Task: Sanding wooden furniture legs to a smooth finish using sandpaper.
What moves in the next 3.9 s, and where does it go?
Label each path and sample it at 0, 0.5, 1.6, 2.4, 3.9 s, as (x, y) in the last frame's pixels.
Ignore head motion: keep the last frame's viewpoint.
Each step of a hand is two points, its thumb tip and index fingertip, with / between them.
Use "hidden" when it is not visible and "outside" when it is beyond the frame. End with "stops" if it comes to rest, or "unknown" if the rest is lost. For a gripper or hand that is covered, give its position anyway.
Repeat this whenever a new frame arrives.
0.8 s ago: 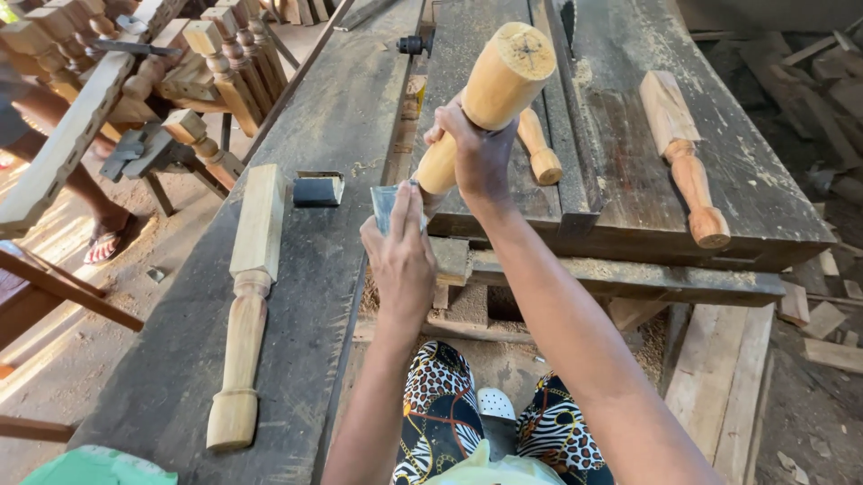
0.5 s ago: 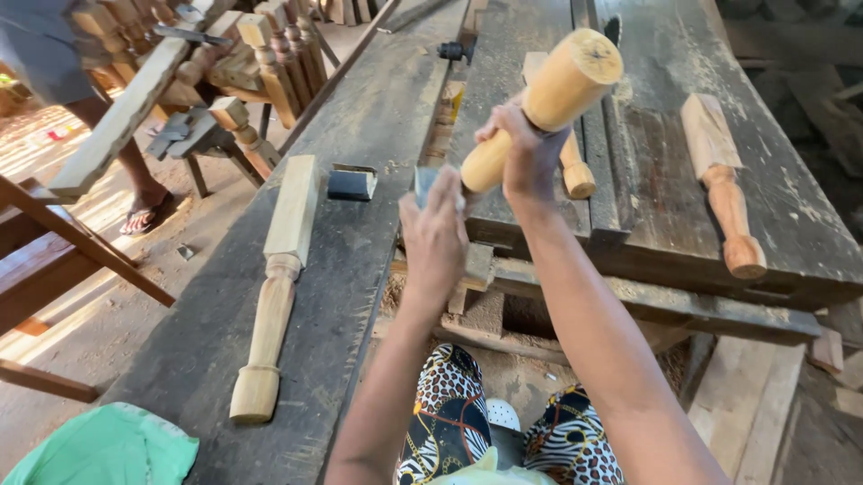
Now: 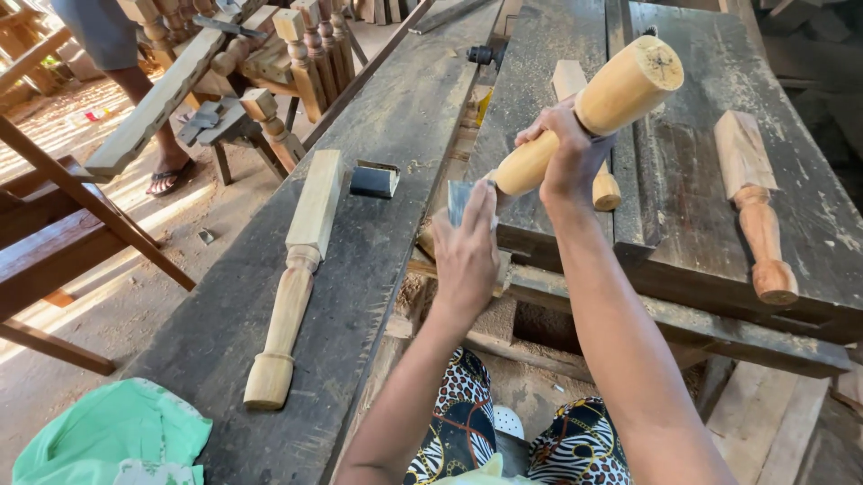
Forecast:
pale turned wooden furniture leg: (534, 159) (538, 156) (544, 158) (567, 170) (585, 192)
folded blue-gray sandpaper piece: (461, 201) (466, 202) (481, 208) (494, 201) (508, 209)
left hand: (486, 220)/(489, 182) (486, 218)/(489, 182) (507, 226)/(503, 189) (517, 225)/(518, 188) (526, 235)/(536, 199)
right hand: (549, 113)/(557, 114) (553, 111)/(560, 115) (564, 102)/(581, 108) (597, 122)/(610, 132) (628, 155)/(628, 159)

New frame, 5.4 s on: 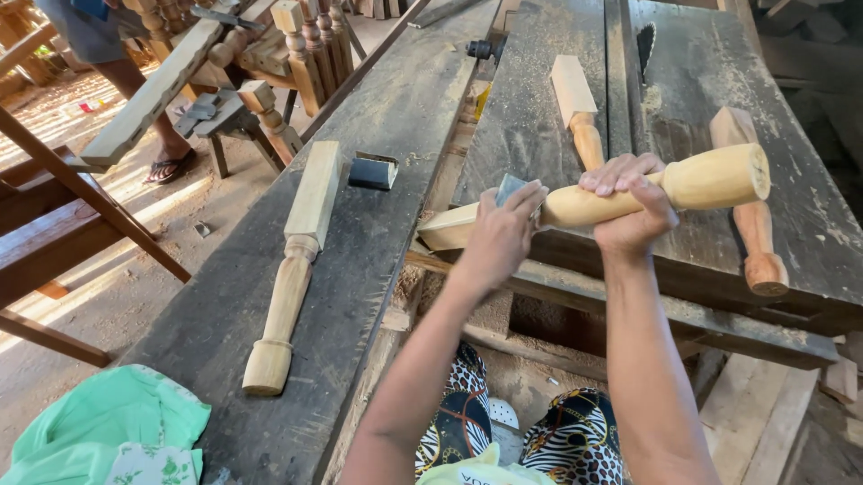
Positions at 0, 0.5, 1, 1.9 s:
pale turned wooden furniture leg: (583, 205) (589, 211) (593, 213) (596, 241)
folded blue-gray sandpaper piece: (514, 191) (516, 251) (501, 195) (511, 263)
left hand: (521, 217)/(532, 184) (517, 269)/(536, 237) (495, 202)/(500, 185) (499, 255)/(504, 263)
right hand: (634, 179)/(629, 187) (642, 185)/(644, 189) (558, 214)/(575, 196) (695, 158)/(677, 163)

